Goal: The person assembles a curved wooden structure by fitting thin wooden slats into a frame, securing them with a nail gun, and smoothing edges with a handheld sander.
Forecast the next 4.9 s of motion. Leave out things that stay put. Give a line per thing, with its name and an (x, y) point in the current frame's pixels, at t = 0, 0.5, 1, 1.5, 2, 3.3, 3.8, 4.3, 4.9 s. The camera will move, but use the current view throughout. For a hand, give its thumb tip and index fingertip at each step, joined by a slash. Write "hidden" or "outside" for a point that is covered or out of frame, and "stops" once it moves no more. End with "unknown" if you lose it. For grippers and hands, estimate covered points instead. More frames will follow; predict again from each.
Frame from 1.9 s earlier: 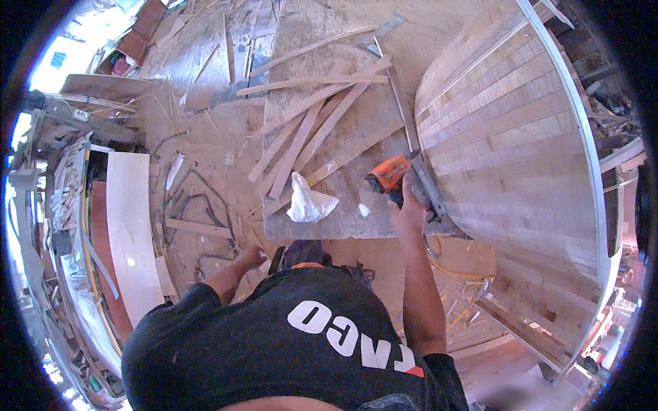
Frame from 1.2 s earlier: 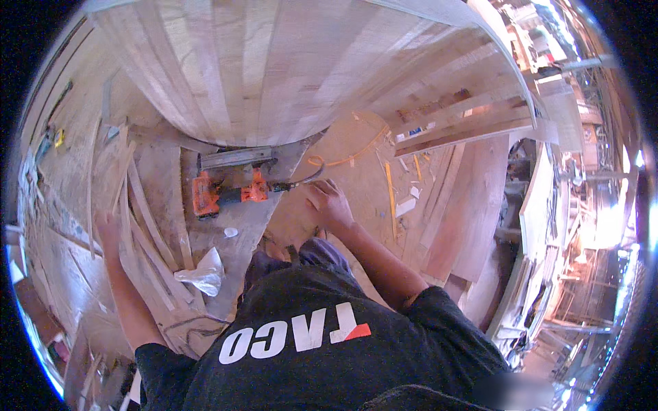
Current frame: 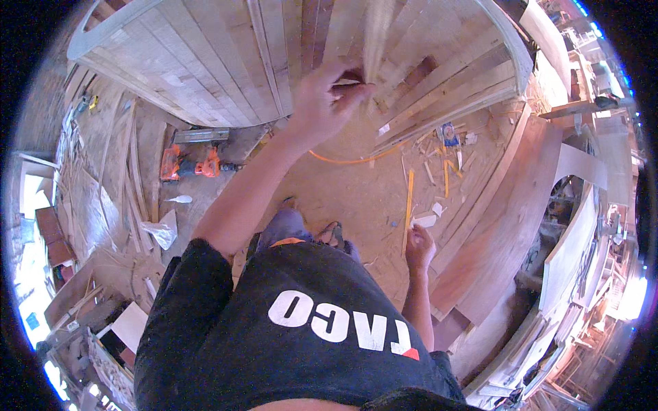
thin wooden slat: (375, 46) (436, 85) (456, 103) (469, 111) (468, 103) (452, 109) (454, 121) (454, 116) (463, 128)
left hand: (367, 91)/(361, 71) (406, 109)/(407, 93) (418, 117)/(421, 101) (424, 123)/(425, 111) (423, 124)/(423, 110) (384, 127)/(383, 120) (377, 138)/(380, 142) (375, 140)/(384, 139) (378, 145)/(376, 149)
right hand: (411, 231)/(415, 227) (397, 256)/(401, 254) (454, 229)/(459, 224) (532, 59)/(548, 46) (510, 64)/(521, 40) (520, 63)/(515, 44) (523, 64)/(516, 45) (523, 59)/(516, 42) (524, 65)/(517, 44)

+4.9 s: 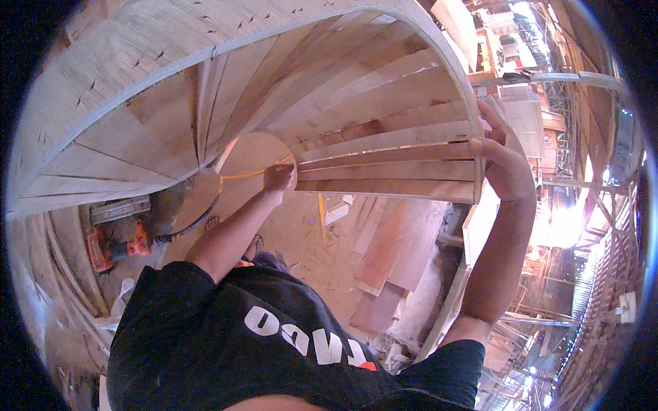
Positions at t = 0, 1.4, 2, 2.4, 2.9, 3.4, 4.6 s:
thin wooden slat: (380, 143) (405, 128) (394, 137) (93, 361) hidden (31, 258) hidden
thin wooden slat: hidden hidden hidden (47, 283) (47, 283) (47, 283) (88, 264)
left hand: (288, 162)/(287, 167) (391, 161)/(392, 139) (368, 162)/(367, 141) (172, 373)/(139, 347) unknown
right hand: (476, 132)/(465, 90) (473, 132)/(463, 91) (497, 106)/(483, 92) (512, 152)/(512, 134) (472, 240)/(477, 221) (352, 333)/(357, 328) (455, 303)/(503, 239)

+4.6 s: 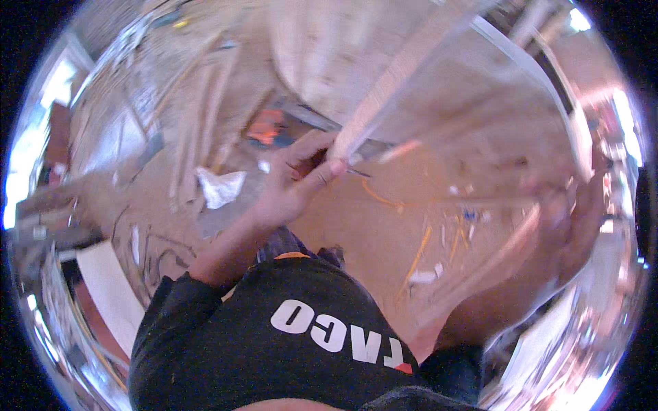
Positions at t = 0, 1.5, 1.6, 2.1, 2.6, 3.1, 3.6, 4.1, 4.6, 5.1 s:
thin wooden slat: (396, 77) (504, 184) (518, 185) (520, 193) (517, 197) (515, 197) (521, 197) (506, 168) (476, 153) (501, 166)
left hand: (341, 161)/(350, 140) (463, 192)/(469, 183) (467, 197)/(473, 186) (463, 197)/(469, 190) (461, 195)/(465, 189) (464, 193)/(464, 189) (470, 193)/(474, 186) (463, 187)/(463, 184) (458, 181)/(459, 178) (462, 187)/(466, 184)
right hand: (573, 189)/(584, 165) (562, 171)/(566, 163) (566, 182)/(572, 170) (570, 187)/(582, 176) (577, 197)/(577, 185) (577, 199)/(577, 187) (579, 200)/(579, 188) (581, 195)/(579, 187) (581, 195)/(580, 186) (594, 183)/(605, 167)

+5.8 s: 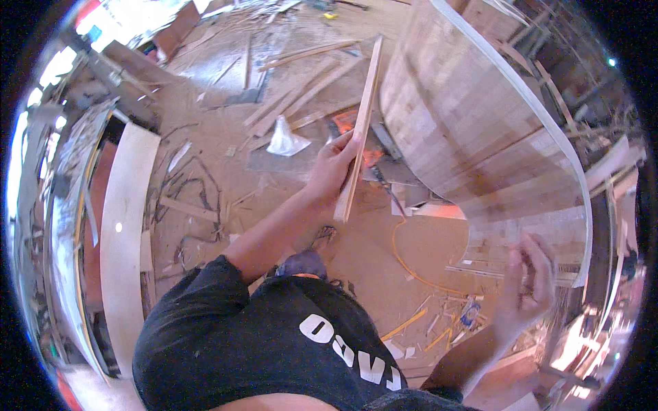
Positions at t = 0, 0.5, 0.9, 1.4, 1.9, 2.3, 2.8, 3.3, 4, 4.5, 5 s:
thin wooden slat: (361, 128) (304, 122) (298, 111) (292, 112) (245, 103) (252, 93) (249, 78) (192, 72) (187, 44) (210, 20) outside
small white glue bottle: hidden (330, 148) (330, 148) (330, 148) (338, 153) (329, 110) (349, 92) (342, 79) stops
left hand: (358, 135)/(364, 139) (302, 118)/(311, 119) (296, 110)/(303, 110) (291, 110)/(300, 110) (239, 138)/(245, 132) (244, 142)/(241, 135) (233, 130)/(228, 127) (190, 115)/(188, 109) (180, 78)/(183, 78) (194, 48)/(196, 50) (241, 6)/(243, 9)
right hand: (519, 255)/(528, 238) (455, 254)/(460, 243) (417, 219)/(423, 206) (400, 203)/(407, 192) (329, 156)/(346, 151) (320, 114)/(330, 114) (343, 96)/(351, 96) (281, 92)/(291, 88) (243, 59)/(249, 58) (254, 15)/(259, 15) (314, 12)/(319, 20)

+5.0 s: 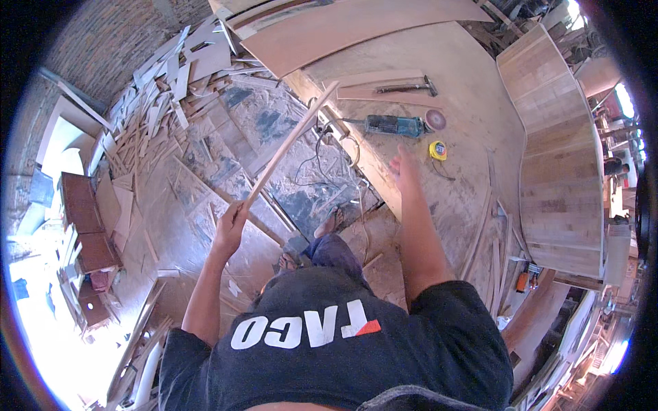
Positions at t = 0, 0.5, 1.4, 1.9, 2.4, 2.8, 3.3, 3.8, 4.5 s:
thin wooden slat: (288, 144) (348, 104) (442, 196) (437, 177) (437, 177) (437, 177) (442, 194) (417, 185) (417, 186)
teal angle grinder with sanding disc: (401, 125) (400, 137) (475, 269) (479, 209) (464, 219) (462, 230) (458, 242) (421, 210) (425, 209)
left hand: (246, 210)/(246, 207) (288, 159)/(288, 154) (400, 187)/(410, 169) (425, 242)/(437, 232) (405, 250)/(413, 248) (407, 260)/(413, 256) (389, 188)/(394, 178) (360, 182)/(355, 176) (358, 182)/(355, 178)
right hand: (400, 147)/(399, 150) (391, 132)/(394, 146) (459, 274)/(466, 280) (468, 222)/(471, 228) (468, 253)/(454, 227) (466, 262)/(449, 240) (441, 247)/(440, 254) (397, 225)/(415, 229) (401, 223)/(420, 225)

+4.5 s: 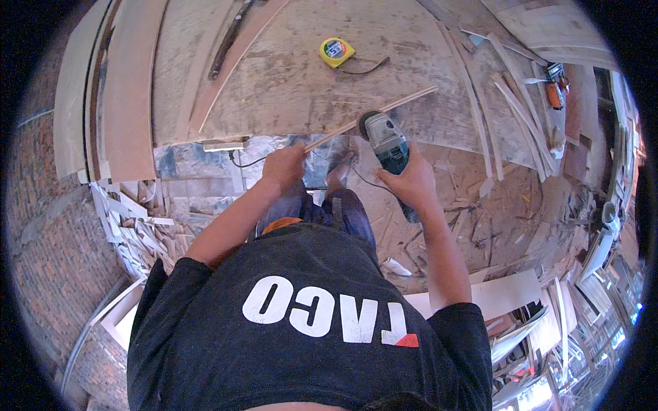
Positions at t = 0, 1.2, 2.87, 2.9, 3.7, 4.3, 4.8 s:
teal angle grinder with sanding disc: (391, 152) (430, 143) (375, 154) (379, 151) (444, 126) (452, 139) (358, 161)
right hand: (380, 173)/(406, 145) (415, 160)/(431, 143) (369, 176)/(390, 147) (372, 175)/(394, 148) (430, 140)/(445, 123) (437, 149)/(448, 139) (354, 183)/(375, 152)

